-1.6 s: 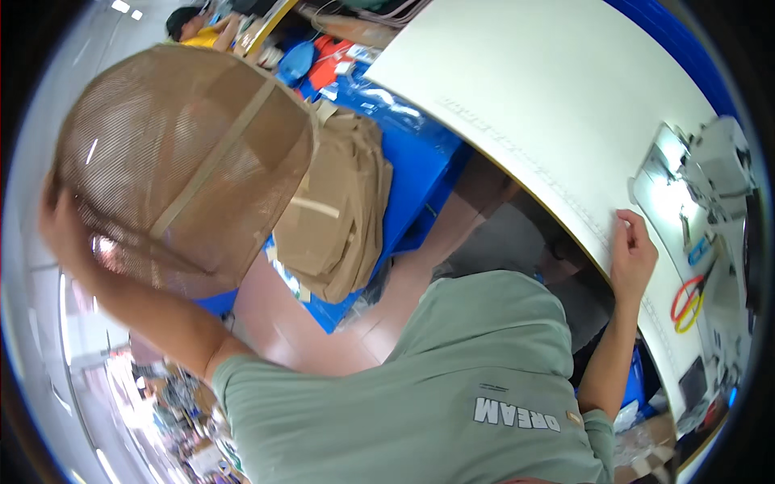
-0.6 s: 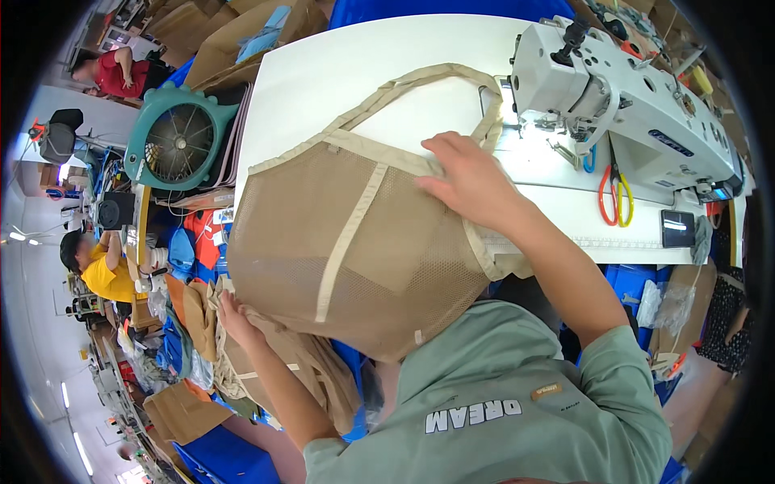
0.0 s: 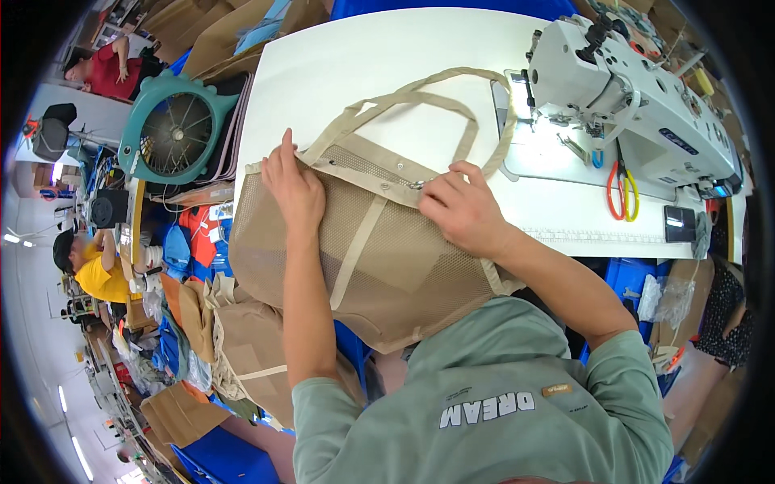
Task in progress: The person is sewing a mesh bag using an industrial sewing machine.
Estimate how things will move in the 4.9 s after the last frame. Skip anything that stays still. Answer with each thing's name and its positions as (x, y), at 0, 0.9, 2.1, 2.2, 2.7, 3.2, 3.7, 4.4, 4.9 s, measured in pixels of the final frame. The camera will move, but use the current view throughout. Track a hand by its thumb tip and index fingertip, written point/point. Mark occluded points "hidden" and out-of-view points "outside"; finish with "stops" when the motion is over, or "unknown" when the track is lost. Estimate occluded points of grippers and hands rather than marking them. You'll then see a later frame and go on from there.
tan mesh tote bag: (369, 242) (384, 236) (362, 201) (365, 201) (371, 212) (357, 222) (405, 213) (440, 226) (455, 231)
left hand: (303, 163)/(295, 139) (297, 140)/(292, 137) (280, 84)/(276, 81) (284, 74)/(277, 68) (422, 165)/(410, 164) (399, 134)/(376, 149) (475, 160)/(446, 161) (500, 181)/(481, 176) (501, 177)/(490, 179)
right hand: (435, 207)/(430, 205) (486, 168)/(485, 168) (474, 190)/(471, 180) (474, 187)/(472, 179) (481, 133)/(480, 139) (436, 184)/(432, 168) (499, 220)/(500, 210) (533, 189)/(532, 173) (572, 183)/(561, 177)

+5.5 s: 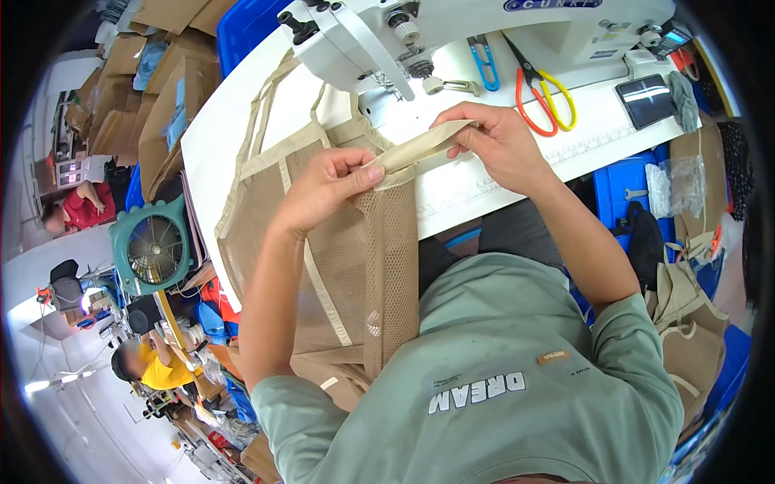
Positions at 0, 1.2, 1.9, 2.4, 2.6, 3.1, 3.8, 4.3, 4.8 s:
tan mesh tote bag: (339, 246) (335, 253) (312, 263) (318, 261) (316, 262) (317, 257) (319, 250) (318, 249) (320, 259)
left hand: (383, 170)/(377, 185) (390, 164)/(387, 180) (338, 199)/(338, 186) (343, 200)/(344, 187) (339, 206)/(343, 182) (334, 171)/(341, 179) (345, 148)/(349, 162) (351, 150)/(353, 157) (340, 166)/(347, 167)
right hand: (453, 133)/(432, 128) (417, 138)/(413, 128) (366, 186)/(372, 177) (353, 147)/(347, 148) (367, 150)/(363, 151) (375, 146)/(368, 145) (378, 135)/(369, 134) (384, 125)/(375, 121) (366, 176)/(385, 173)

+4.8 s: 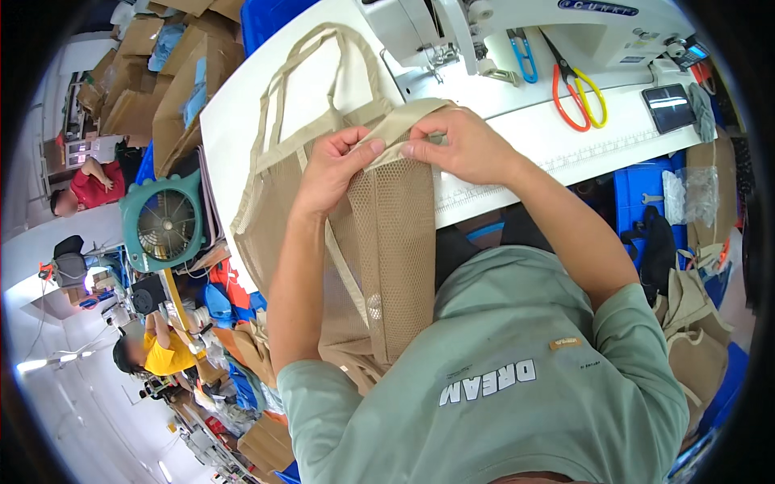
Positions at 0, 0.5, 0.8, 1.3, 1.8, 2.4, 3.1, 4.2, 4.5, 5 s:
tan mesh tote bag: (351, 236) (358, 232) (357, 230) (352, 230) (354, 225) (359, 224) (364, 218) stops
scissors with red and yellow handles: (572, 80) (572, 80) (572, 80) (572, 80) (572, 80) (572, 80) (572, 80) (532, 197) (483, 197) (463, 184)
left hand: (379, 142)/(384, 144) (390, 143)/(399, 140) (391, 143)/(398, 142) (399, 141)/(400, 148) (404, 144)/(408, 139) (404, 136)/(410, 139) (414, 130)/(414, 134) (414, 124)/(415, 133) (417, 123)/(417, 136) (422, 127)/(419, 143)
right hand: (406, 153)/(424, 153) (405, 126)/(404, 124) (413, 124)/(408, 118) (424, 122)/(417, 120) (428, 115)/(420, 117) (438, 114)/(429, 115) (449, 108)/(438, 108) (524, 211)/(512, 221) (466, 204)/(479, 232) (444, 189)/(463, 218)

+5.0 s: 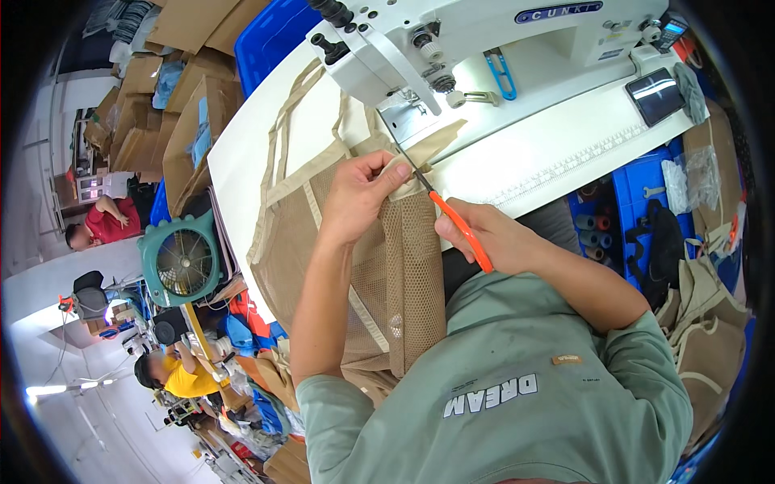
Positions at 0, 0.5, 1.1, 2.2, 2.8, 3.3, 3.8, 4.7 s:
tan mesh tote bag: (361, 254) (361, 256) (362, 255) (360, 255) (359, 254) (360, 252) (342, 259) (311, 273)
scissors with red and yellow handles: (448, 214) (445, 211) (446, 209) (449, 210) (452, 206) (552, 141) (558, 94) (558, 94)
beige binding tape offcut: hidden hidden hidden hidden (368, 129) (368, 129) (368, 129) (380, 257)
left hand: (406, 162)/(407, 177) (405, 169)/(407, 174) (406, 169)/(406, 175) (400, 164)/(406, 171) (406, 165)/(413, 174) (376, 153)/(389, 172) (351, 170)/(382, 181) (336, 164)/(321, 130)
right hand: (431, 221)/(456, 243) (428, 221)/(455, 242) (431, 219)/(456, 240) (435, 218)/(464, 240) (436, 214)/(466, 239) (542, 150)/(567, 152) (436, 168)/(426, 159) (449, 225)/(440, 218)

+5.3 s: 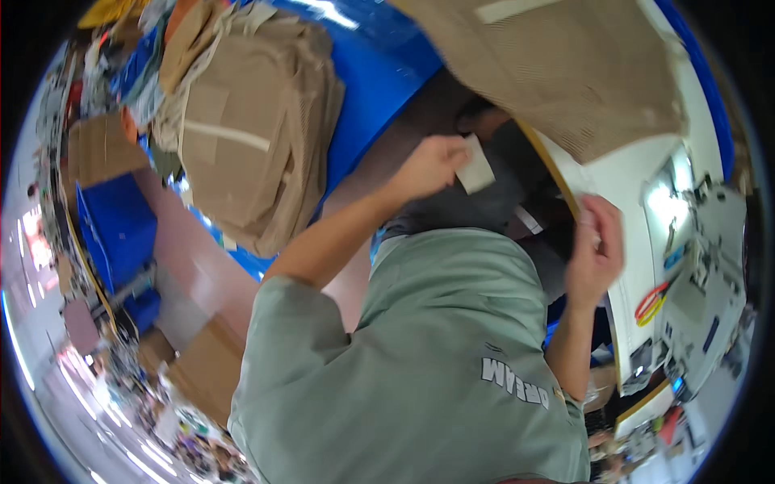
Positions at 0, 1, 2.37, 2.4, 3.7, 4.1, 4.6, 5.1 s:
tan mesh tote bag: (551, 60) (551, 60) (610, 70) (615, 72) (631, 60) (553, 17) (539, 0) (561, 21)
left hand: (469, 155)/(466, 168) (433, 164)/(431, 167) (640, 87)/(632, 75) (651, 99)/(642, 81) (660, 123)/(629, 105) (651, 60)/(639, 35) (639, 43)/(626, 15) (646, 40)/(629, 26)
right hand: (586, 213)/(585, 199) (627, 222)/(606, 238) (618, 196)/(618, 187) (619, 194)/(617, 186) (620, 191)/(631, 181) (618, 192)/(652, 170) (557, 283)/(590, 258) (615, 229)/(607, 229)

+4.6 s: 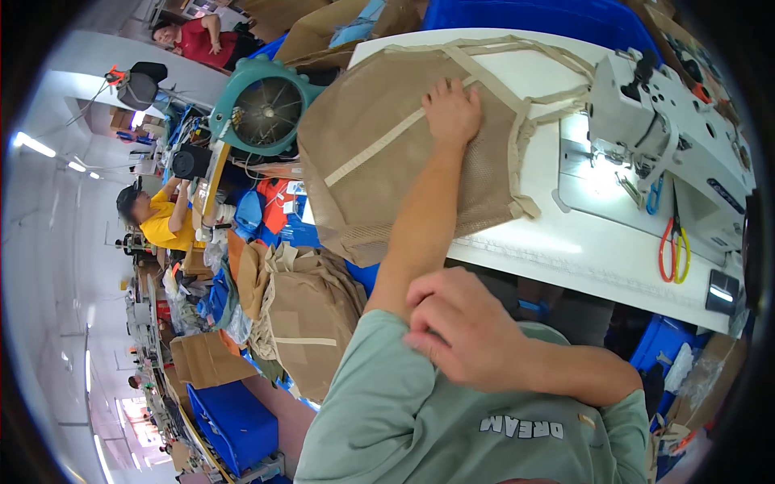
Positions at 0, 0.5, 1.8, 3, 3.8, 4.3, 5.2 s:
tan mesh tote bag: (406, 151) (425, 150) (435, 169) (439, 172) (447, 189) (425, 189) (405, 239)
left hand: (474, 91)/(454, 80) (470, 85)/(459, 87) (476, 144)/(482, 140) (497, 154)/(488, 148) (518, 177)/(506, 178) (488, 192)/(479, 177) (467, 137)/(442, 133)
right hand: (412, 350)/(423, 327) (527, 267)/(528, 271) (528, 197)/(531, 180) (521, 171)/(509, 170) (551, 212)/(541, 196) (517, 199)/(509, 179) (473, 221)/(457, 194)

